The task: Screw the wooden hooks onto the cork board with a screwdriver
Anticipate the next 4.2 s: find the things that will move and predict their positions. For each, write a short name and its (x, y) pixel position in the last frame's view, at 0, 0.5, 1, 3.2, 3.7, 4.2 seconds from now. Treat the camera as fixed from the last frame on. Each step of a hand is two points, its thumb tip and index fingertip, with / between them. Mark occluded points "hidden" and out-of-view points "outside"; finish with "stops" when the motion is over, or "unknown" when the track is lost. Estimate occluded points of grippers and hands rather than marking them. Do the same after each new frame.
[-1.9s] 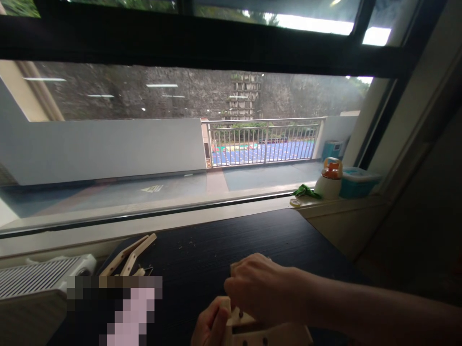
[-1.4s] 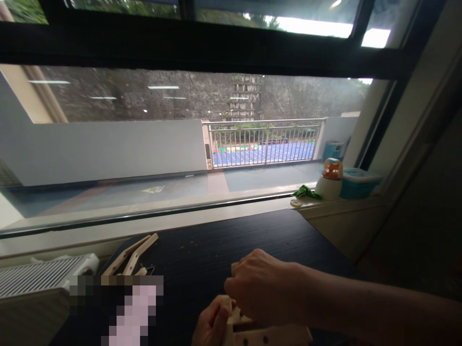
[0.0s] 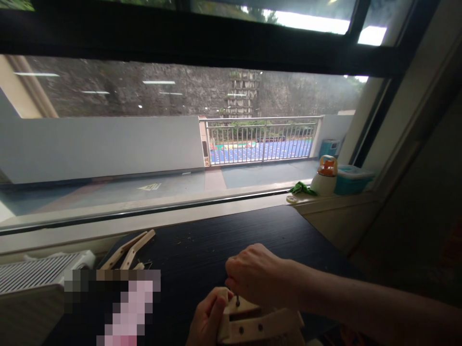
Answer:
wooden double hook: (255, 320) (255, 321) (255, 322) (239, 307) stops
right hand: (230, 283)/(241, 283) (236, 292)/(239, 293) (233, 297)/(238, 287) (235, 285)/(239, 290) (241, 290)/(238, 298) (235, 290)/(239, 297)

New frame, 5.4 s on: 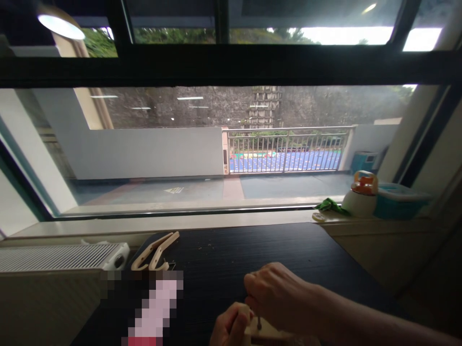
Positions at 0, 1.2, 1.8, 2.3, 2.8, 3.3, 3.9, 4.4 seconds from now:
black-handled screwdriver: (258, 316) (263, 325) (263, 320) (264, 325) (264, 331) (264, 326) stops
wooden double hook: (269, 334) outside outside outside outside outside stops
left hand: (245, 311)/(251, 329) (254, 324)/(252, 340) (254, 318)/(249, 341) (253, 324)/(252, 340) (254, 324)/(252, 341) (252, 322)/(249, 341) (253, 323)/(246, 342) (252, 325)/(245, 342)
right hand: (252, 298)/(259, 303) (260, 313)/(266, 314) (258, 298)/(266, 306) (257, 317)/(262, 317) (262, 317)/(268, 318) (258, 305)/(266, 309) (266, 309)/(271, 319) (268, 314)/(269, 318)

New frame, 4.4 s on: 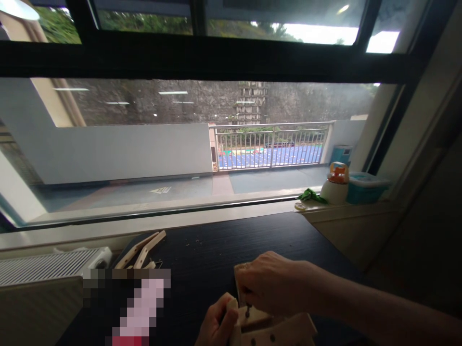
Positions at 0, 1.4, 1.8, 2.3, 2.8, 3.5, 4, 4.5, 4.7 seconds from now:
wooden double hook: (266, 329) (266, 330) (261, 332) (265, 330) (262, 334) (253, 334) (263, 330) (257, 331) (264, 328)
right hand: (249, 294)/(250, 298) (243, 282)/(251, 285) (250, 297)/(251, 302) (241, 282)/(248, 286) (241, 293)/(248, 300) (248, 309)/(256, 314) (238, 273)/(246, 280) (242, 299)/(254, 305) (238, 272)/(247, 283)

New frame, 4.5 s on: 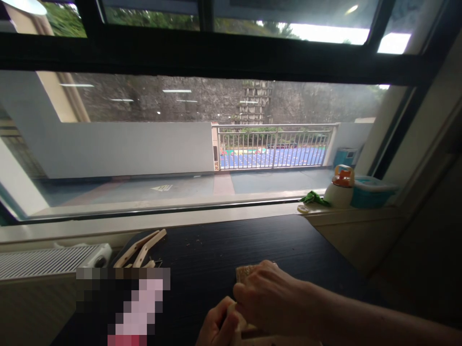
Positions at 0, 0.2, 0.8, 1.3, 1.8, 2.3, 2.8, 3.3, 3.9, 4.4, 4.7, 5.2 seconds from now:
black-handled screwdriver: (247, 304) (248, 304) (248, 305) (248, 306) (249, 307) (249, 319) (250, 308) (248, 309) (250, 324) (252, 304) (252, 314) (252, 309)
wooden double hook: (258, 337) (266, 335) (262, 343) (264, 337) (265, 341) (266, 344) (266, 341) (266, 342) (267, 340) (268, 340) stops
right hand: (244, 304)/(256, 311) (240, 276)/(248, 286) (245, 309)/(251, 312) (242, 280)/(249, 284) (241, 275)/(245, 280) (234, 288)/(239, 288) (244, 279)/(246, 276) (237, 285)/(241, 281) (236, 307)/(241, 298) (244, 274)/(249, 275) (245, 314)/(246, 303) (243, 289)/(249, 283)

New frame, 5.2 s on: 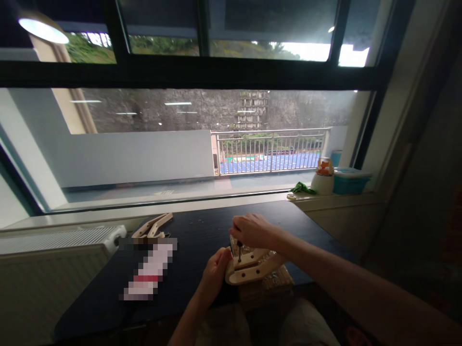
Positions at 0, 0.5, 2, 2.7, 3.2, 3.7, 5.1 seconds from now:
right hand: (232, 229)/(238, 231) (236, 242)/(235, 241) (234, 246)/(236, 246) (238, 244)/(235, 240) (235, 231)/(239, 230) (230, 241)/(231, 240) (240, 241)/(238, 241)

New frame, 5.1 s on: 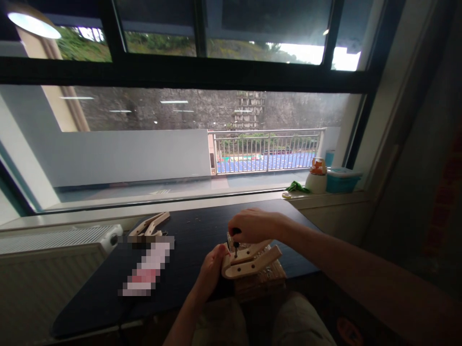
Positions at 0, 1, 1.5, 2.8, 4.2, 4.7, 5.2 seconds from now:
black-handled screwdriver: (235, 239) (235, 248) (236, 236) (247, 232) (248, 244) (237, 241) (265, 225)
left hand: (226, 245)/(230, 260) (226, 246)/(230, 260) (226, 245)/(231, 260) (225, 244)/(231, 258) (226, 245)/(231, 260) (226, 245)/(231, 259) (241, 265)/(237, 253)
right hand: (237, 238)/(235, 239) (229, 241)/(230, 240) (231, 232)/(234, 231) (240, 226)/(246, 230) (244, 236)/(247, 239) (231, 232)/(236, 235) (261, 224)/(265, 224)

